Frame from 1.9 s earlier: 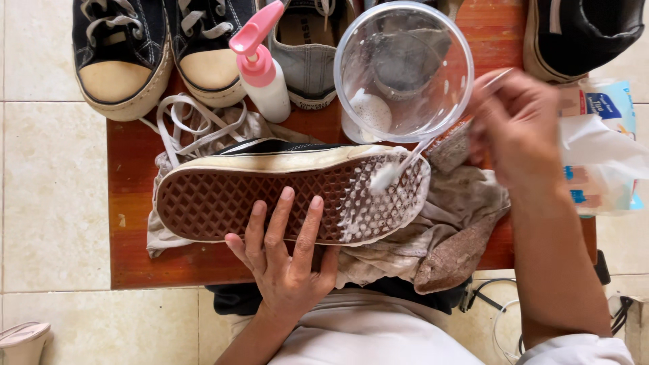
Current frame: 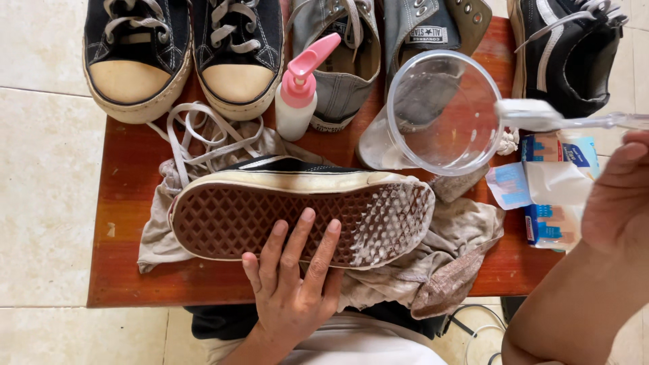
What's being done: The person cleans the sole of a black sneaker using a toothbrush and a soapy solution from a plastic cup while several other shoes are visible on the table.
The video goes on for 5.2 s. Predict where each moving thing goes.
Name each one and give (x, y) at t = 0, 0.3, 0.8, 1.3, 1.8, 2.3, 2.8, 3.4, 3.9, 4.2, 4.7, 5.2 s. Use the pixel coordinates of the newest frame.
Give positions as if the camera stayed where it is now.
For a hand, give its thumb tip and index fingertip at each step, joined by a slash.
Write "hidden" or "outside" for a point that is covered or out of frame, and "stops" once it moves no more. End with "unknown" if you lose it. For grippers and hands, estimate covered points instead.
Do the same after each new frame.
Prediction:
clear toothbrush: (598, 121) (503, 204) (418, 197) (443, 172) (415, 186) (462, 175) (451, 187) (413, 195) (422, 191) (404, 205) (418, 215) (449, 232)
left hand: (332, 259)/(336, 226) (331, 259)/(330, 225) (334, 260)/(329, 225) (332, 259)/(330, 225) (332, 258)/(329, 225) (330, 259)/(329, 225) (330, 259)/(329, 226) (331, 260)/(328, 225) (333, 261)/(326, 225) (336, 263)/(323, 224) (338, 263)/(316, 223) (336, 261)/(317, 224)
right hand: outside (554, 169)/(547, 165) (464, 170)/(466, 168) (480, 150)/(480, 152) (457, 161)/(458, 167) (504, 165)/(499, 166) (486, 177)/(486, 176) (461, 182)/(464, 181) (472, 179)/(476, 181) (454, 187)/(453, 189) (465, 194)/(464, 197) (484, 215)/(484, 217)

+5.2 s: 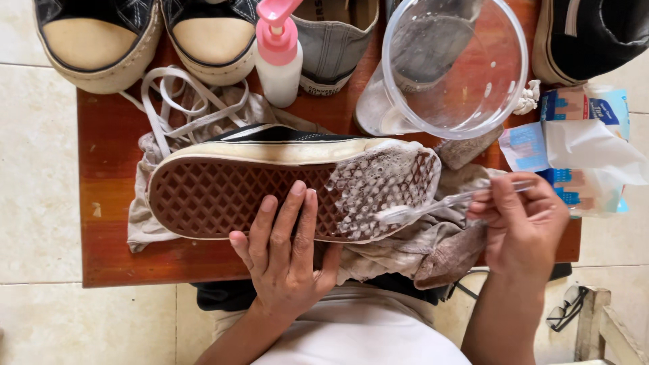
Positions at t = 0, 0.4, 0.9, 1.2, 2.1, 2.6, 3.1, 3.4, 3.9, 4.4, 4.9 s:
clear toothbrush: (455, 200) (458, 206) (469, 211) (412, 212) (422, 203) (453, 175) (409, 196) (432, 177) (400, 197) (437, 183) (462, 168)
left hand: (332, 235)/(310, 196) (332, 233)/(311, 196) (326, 232)/(312, 196) (324, 234)/(313, 195) (325, 237)/(315, 195) (333, 233)/(316, 194) (331, 248)/(295, 201) (316, 240)/(249, 186) (315, 241)/(251, 190) (315, 243)/(250, 190) (316, 245)/(282, 194)
right hand: (494, 181)/(494, 183) (501, 188)/(501, 191) (503, 191)/(505, 194) (458, 188)/(461, 189) (458, 177)/(462, 181) (492, 159)/(492, 167) (455, 171)/(455, 177) (471, 155)/(473, 169) (447, 167)/(453, 176) (484, 160)/(487, 169) (501, 153)/(502, 165)

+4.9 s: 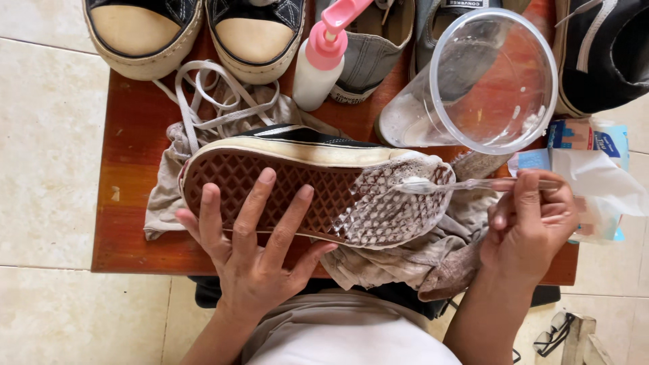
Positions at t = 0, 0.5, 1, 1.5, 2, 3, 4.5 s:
clear toothbrush: (479, 185) (439, 198) (421, 206) (459, 180) (461, 176) (432, 185) (428, 176)
left hand: (337, 246)/(309, 193) (336, 246)/(317, 200) stops
right hand: (519, 173)/(518, 185) (486, 186)/(484, 194) (472, 181)/(472, 187) (507, 164)/(503, 173) (502, 161)/(505, 169) (480, 165)/(484, 171) (484, 157)/(489, 168)

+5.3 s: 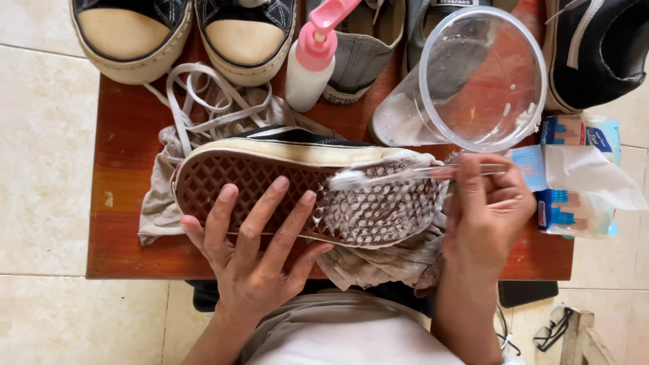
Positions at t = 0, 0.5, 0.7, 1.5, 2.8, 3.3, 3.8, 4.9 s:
clear toothbrush: (419, 173) (414, 227) (429, 225) (436, 240) (427, 245) (454, 246) (457, 231) (428, 222)
left hand: (333, 244)/(310, 199) (330, 244)/(310, 197) (329, 246)/(310, 198) (332, 244)/(311, 197) (325, 237)/(310, 195) (325, 236)/(310, 196) (324, 237)/(310, 197) (318, 237)/(304, 198)
right hand: (473, 157)/(471, 166) (459, 204)/(460, 209) (468, 217)/(470, 218) (445, 244)/(441, 237) (442, 242)/(452, 249) (467, 238)/(483, 249) (471, 225)/(482, 236) (444, 214)/(454, 224)

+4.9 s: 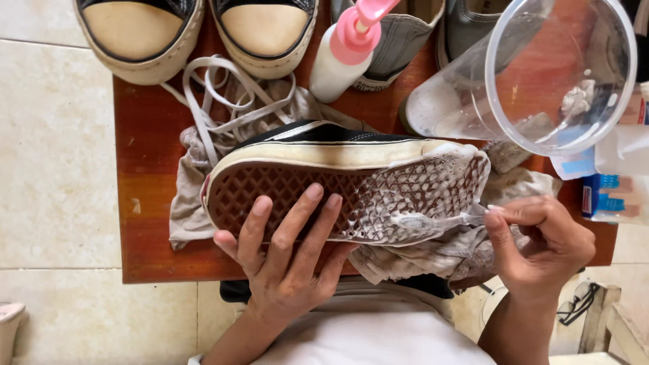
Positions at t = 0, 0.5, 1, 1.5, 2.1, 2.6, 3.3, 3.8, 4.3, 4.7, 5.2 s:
clear toothbrush: (464, 219) (464, 222) (417, 224) (418, 225) (467, 193) (420, 187) (488, 173) (462, 177) (435, 180) (450, 181) (411, 192)
black sneaker with brown waffle sole: (345, 189) (348, 189) (354, 195) (367, 191) (370, 186) stops
left hand: (353, 244)/(336, 203) (354, 240)/(333, 204) (354, 250)/(332, 202) (357, 247)/(334, 202) (359, 242)/(330, 202) (358, 242)/(328, 201) (358, 242)/(328, 202) (358, 241)/(328, 202) (358, 243)/(327, 202) (359, 241)/(323, 202) (359, 242)/(315, 217)
right hand: (483, 211)/(494, 221) (477, 214)/(487, 224) (438, 209)/(445, 222) (457, 206)/(455, 224) (475, 176)/(490, 197) (443, 171)/(459, 193) (498, 156)/(513, 180) (479, 159)/(495, 186) (455, 168)/(469, 192) (466, 164)/(482, 189) (432, 175)/(455, 199)

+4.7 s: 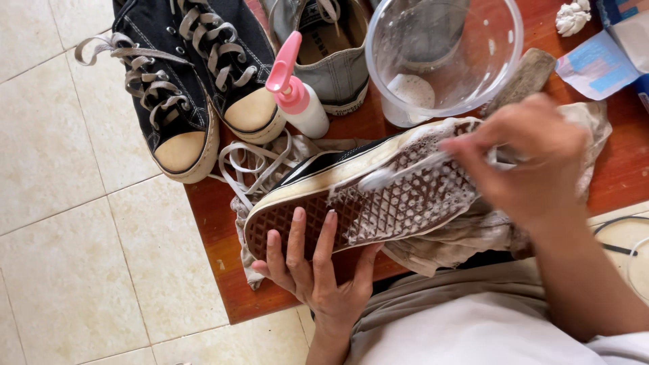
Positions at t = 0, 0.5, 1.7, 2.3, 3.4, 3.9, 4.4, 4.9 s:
clear toothbrush: (434, 160) (396, 185) (454, 143) (551, 80) (416, 76) (526, 95) (616, 110) (424, 210)
black sneaker with brown waffle sole: (369, 191) (368, 191) (366, 194) (362, 197) (353, 198) (352, 199) (353, 203) (362, 200)
left hand: (376, 242)/(330, 219) (375, 243)/(328, 234) (374, 241)/(331, 239) (380, 253)/(341, 235) (366, 249)/(339, 233) (363, 247)/(338, 234) (362, 248)/(327, 233) (370, 246)/(313, 234)
right hand: (440, 140)/(469, 154) (406, 163)/(438, 175) (455, 130)/(481, 139) (618, 41)/(647, 50) (392, 68)/(407, 45) unknown

